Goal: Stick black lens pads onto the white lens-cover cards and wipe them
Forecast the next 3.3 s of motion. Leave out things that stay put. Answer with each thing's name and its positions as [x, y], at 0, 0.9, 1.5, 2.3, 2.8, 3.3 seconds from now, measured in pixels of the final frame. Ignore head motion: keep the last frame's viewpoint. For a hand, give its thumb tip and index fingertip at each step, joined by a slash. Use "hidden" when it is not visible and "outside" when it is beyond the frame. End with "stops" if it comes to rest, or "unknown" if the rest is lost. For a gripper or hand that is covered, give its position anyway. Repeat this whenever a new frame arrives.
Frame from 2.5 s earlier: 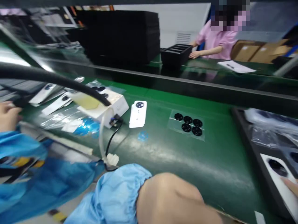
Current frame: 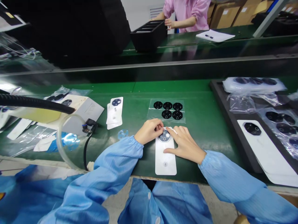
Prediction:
white wiping cloth: hidden hidden [173, 130] [177, 131] [180, 133] [185, 128]
blue protective film: [164, 135] [165, 136] [140, 146] [121, 135] stops
left hand: [162, 129]/[163, 129] [162, 132]/[163, 136] [133, 142]/[134, 143] [145, 138]/[147, 133] [164, 150]/[161, 127] [161, 147]/[154, 125]
right hand: [164, 152]/[166, 129] [163, 151]/[165, 129] [165, 152]/[167, 128] [165, 151]/[166, 130] [171, 135]/[170, 125] [178, 128]/[175, 125]

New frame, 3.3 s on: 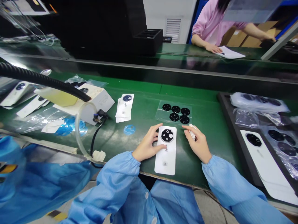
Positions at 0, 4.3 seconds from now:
white phone back cover card: [166, 151] [185, 133]
left hand: [167, 146]/[163, 125] [180, 113]/[171, 97]

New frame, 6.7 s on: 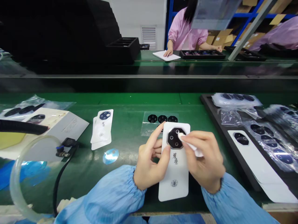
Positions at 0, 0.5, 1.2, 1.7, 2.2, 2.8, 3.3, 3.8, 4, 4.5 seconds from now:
white phone back cover card: [175, 161] [171, 161] [173, 165] [169, 160] [166, 159] [169, 166] [169, 163] stops
white wiping cloth: [190, 143] [175, 144] [198, 151] [178, 148] [175, 148] [196, 151] [185, 155] [177, 151] stops
left hand: [169, 146]/[165, 123] [167, 149]/[164, 124] [166, 145]/[159, 122] [163, 144]/[157, 121] [161, 145]/[157, 123] [163, 143]/[158, 124] [163, 148]/[160, 125] [163, 149]/[160, 125] [163, 148]/[159, 125] [162, 151]/[158, 127]
right hand: [188, 141]/[184, 138] [179, 144]/[171, 142] [192, 146]/[187, 144] [183, 148]/[173, 144] [179, 148]/[169, 145] [189, 147]/[185, 147] [185, 150]/[177, 150] [183, 150]/[172, 149] [182, 152]/[171, 148] [181, 152]/[171, 151]

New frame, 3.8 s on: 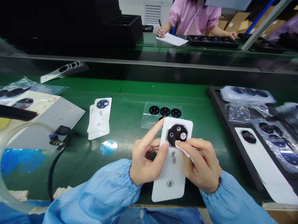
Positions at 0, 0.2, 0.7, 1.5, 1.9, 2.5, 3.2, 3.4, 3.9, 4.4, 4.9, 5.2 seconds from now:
white phone back cover card: [172, 159] [172, 159] [171, 161] [171, 161] [170, 160] [172, 163] [172, 164] [173, 167] [173, 168] [173, 168] [173, 165] [170, 157]
white wiping cloth: [183, 148] [182, 148] [181, 150] [181, 148] [179, 147] [185, 149] [192, 149] [198, 146] [211, 138] [211, 138] [212, 133] [204, 120]
left hand: [167, 145]/[165, 118] [167, 145]/[164, 118] [165, 147]/[162, 121] [166, 144]/[164, 118] [165, 143]/[163, 118] [171, 152]/[172, 125] [169, 149]/[168, 122] [166, 144]/[163, 120] [169, 142]/[165, 121] [168, 142]/[165, 121] [168, 140]/[162, 118] [168, 149]/[165, 125]
right hand: [189, 147]/[177, 146] [187, 149]/[176, 144] [187, 149]/[176, 147] [187, 147]/[177, 146] [184, 147]/[174, 146] [184, 146]/[177, 144] [191, 146]/[185, 145] unknown

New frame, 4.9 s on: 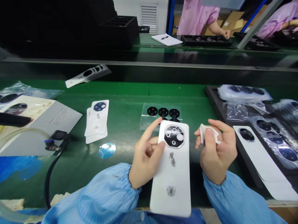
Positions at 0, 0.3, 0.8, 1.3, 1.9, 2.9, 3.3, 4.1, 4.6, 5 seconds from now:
white phone back cover card: [172, 166] [170, 158] stops
white wiping cloth: [210, 133] [202, 120] [184, 120] [181, 118] [181, 120] [182, 119] [186, 120] [178, 134] [178, 136] [178, 136]
black octagonal lens pad: [163, 119] [163, 119] [163, 119] [164, 122] [159, 116] [154, 114] [151, 113] [167, 137] [168, 133] [169, 133]
left hand: [166, 142]/[159, 119] [167, 150]/[164, 126] [165, 127]/[160, 122] [167, 126]/[160, 118] [164, 120]/[161, 115] [152, 114]/[157, 108] [147, 112]/[155, 110] [168, 147]/[170, 128] [168, 147]/[170, 130] [169, 147]/[172, 131]
right hand: [208, 129]/[209, 122] [199, 119]/[199, 111] [179, 123]/[178, 112] [178, 123]/[175, 113] [178, 123]/[176, 113] [179, 122]/[176, 114] [182, 121]/[180, 113] [171, 157]/[172, 131] stops

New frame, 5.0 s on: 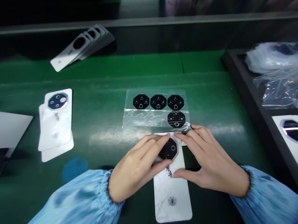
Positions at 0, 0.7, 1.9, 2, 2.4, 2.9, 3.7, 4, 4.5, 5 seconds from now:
white phone back cover card: [171, 177] [171, 177] [171, 177] [171, 177] [171, 177] [171, 177] [171, 173] [173, 176] [176, 184] [182, 194]
white wiping cloth: [183, 141] [184, 142] hidden hidden hidden [182, 144] [197, 136] [195, 140] [197, 154] [205, 160]
black octagonal lens pad: [168, 149] [168, 149] [168, 148] [168, 148] [168, 148] [167, 146] [170, 151] [169, 152] [163, 157] [167, 163]
left hand: [170, 160]/[173, 136] [171, 160]/[171, 133] [169, 160]/[168, 134] [169, 159]/[168, 134] [168, 158]/[168, 133] [169, 160]/[167, 132] [168, 160]/[171, 138] [170, 163]/[171, 141] [169, 171]/[163, 140] [173, 182]/[167, 152]
right hand: [173, 174]/[174, 135] [173, 174]/[174, 136] [173, 175]/[172, 139] [173, 175]/[172, 139] [173, 172]/[171, 140] [174, 169]/[173, 136] [180, 146]/[182, 137] [182, 150]/[182, 139] [187, 159]/[182, 152] [194, 167]/[186, 155]

